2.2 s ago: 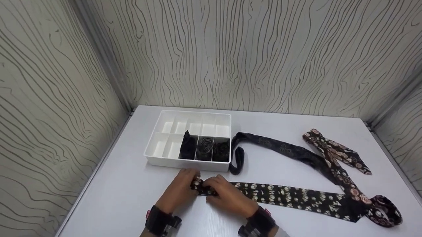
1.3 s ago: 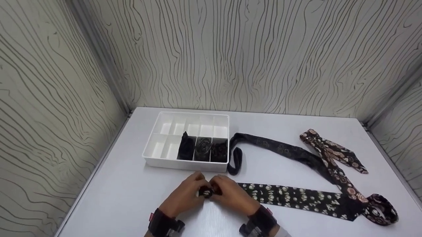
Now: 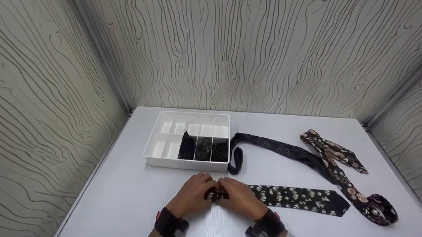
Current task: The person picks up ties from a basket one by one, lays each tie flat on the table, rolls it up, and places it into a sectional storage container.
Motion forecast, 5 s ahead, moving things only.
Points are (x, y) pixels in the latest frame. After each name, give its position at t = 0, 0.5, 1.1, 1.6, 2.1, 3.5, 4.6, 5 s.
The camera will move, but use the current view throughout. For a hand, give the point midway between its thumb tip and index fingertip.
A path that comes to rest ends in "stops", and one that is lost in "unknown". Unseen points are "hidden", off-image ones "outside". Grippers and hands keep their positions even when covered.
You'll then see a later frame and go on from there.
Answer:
black tie with small white flowers: (276, 196) (274, 196) (275, 196) (275, 197) (275, 196) (274, 195) (273, 194) (239, 195)
left hand: (220, 199) (223, 201) (228, 203) (228, 201) (234, 203) (237, 202) (242, 205) (244, 205)
right hand: (220, 200) (223, 200) (228, 203) (231, 200) (233, 203) (237, 204) stops

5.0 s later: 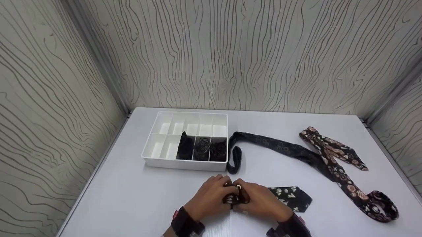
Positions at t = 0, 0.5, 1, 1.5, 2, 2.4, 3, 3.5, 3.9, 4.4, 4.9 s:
black tie with small white flowers: (237, 194) (238, 196) (239, 198) (239, 199) (239, 200) (238, 201) (240, 205) (241, 206) (240, 207) (237, 201) (237, 197)
right hand: (239, 204) (241, 203) (242, 203) (242, 204) (243, 206) (242, 207) (244, 208) (245, 209) (247, 211) (243, 207) (241, 204)

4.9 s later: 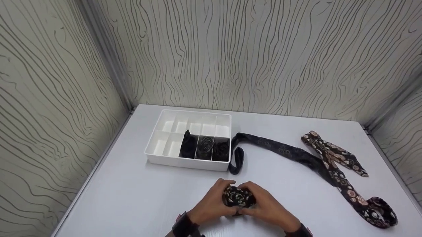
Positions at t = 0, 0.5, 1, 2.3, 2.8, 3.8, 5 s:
black tie with small white flowers: (239, 197) (232, 183) (217, 159) (195, 116) (196, 119) (197, 120) (194, 124)
left hand: (243, 203) (235, 192) (222, 167) (199, 124) (201, 126) (202, 128) (244, 186)
right hand: (242, 204) (242, 183) (239, 159) (233, 159) (234, 159) (237, 166) (239, 178)

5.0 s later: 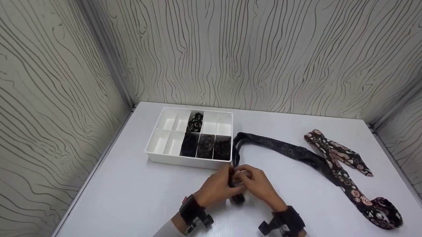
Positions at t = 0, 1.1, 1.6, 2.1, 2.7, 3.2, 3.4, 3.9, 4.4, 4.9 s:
dark grey patterned tie: (280, 147) (262, 169) (255, 166) (245, 183) (249, 188) (250, 189) (251, 188) (250, 188) (250, 189) (254, 190)
left hand: (245, 185) (191, 185) (178, 169) (164, 165) (155, 172) (152, 172) (151, 172) (152, 170) (154, 173) (163, 172)
right hand: (240, 178) (320, 174) (322, 166) (319, 193) (329, 201) (334, 200) (329, 199) (277, 198) (269, 201) (266, 202)

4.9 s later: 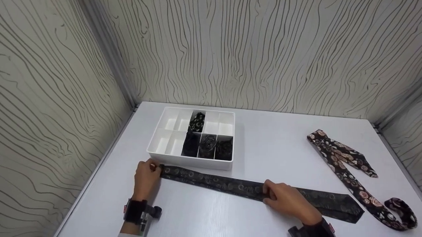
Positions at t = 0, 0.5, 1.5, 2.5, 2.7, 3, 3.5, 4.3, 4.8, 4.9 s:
dark grey patterned tie: (256, 190) (258, 191) (269, 191) (268, 192) (269, 193) (270, 193) (273, 194) stops
left hand: (164, 171) (176, 172) (191, 181) (192, 182) (195, 184) (199, 187) (202, 188) (207, 192) (213, 194) (214, 195)
right hand: (268, 203) (269, 203) (232, 199) (197, 199) (200, 196) (201, 188) (206, 187) (212, 190) (215, 194) (215, 195)

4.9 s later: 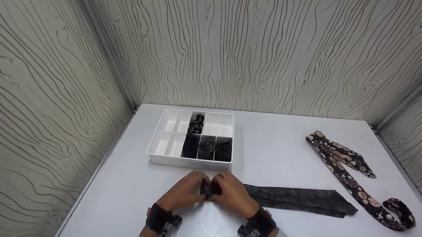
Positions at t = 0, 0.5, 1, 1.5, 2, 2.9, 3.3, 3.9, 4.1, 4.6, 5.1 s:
dark grey patterned tie: (273, 197) (271, 196) (269, 195) (267, 194) (267, 194) (268, 194) (265, 192) (230, 197) (231, 198) (233, 198) (235, 198)
left hand: (213, 196) (217, 198) (218, 198) (224, 201) (221, 199) (229, 203) (231, 203) (236, 205) (237, 205) stops
right hand: (215, 196) (219, 196) (221, 197) (222, 200) (226, 200) (228, 201) (230, 202) (234, 203) (235, 203) (239, 203) (241, 200)

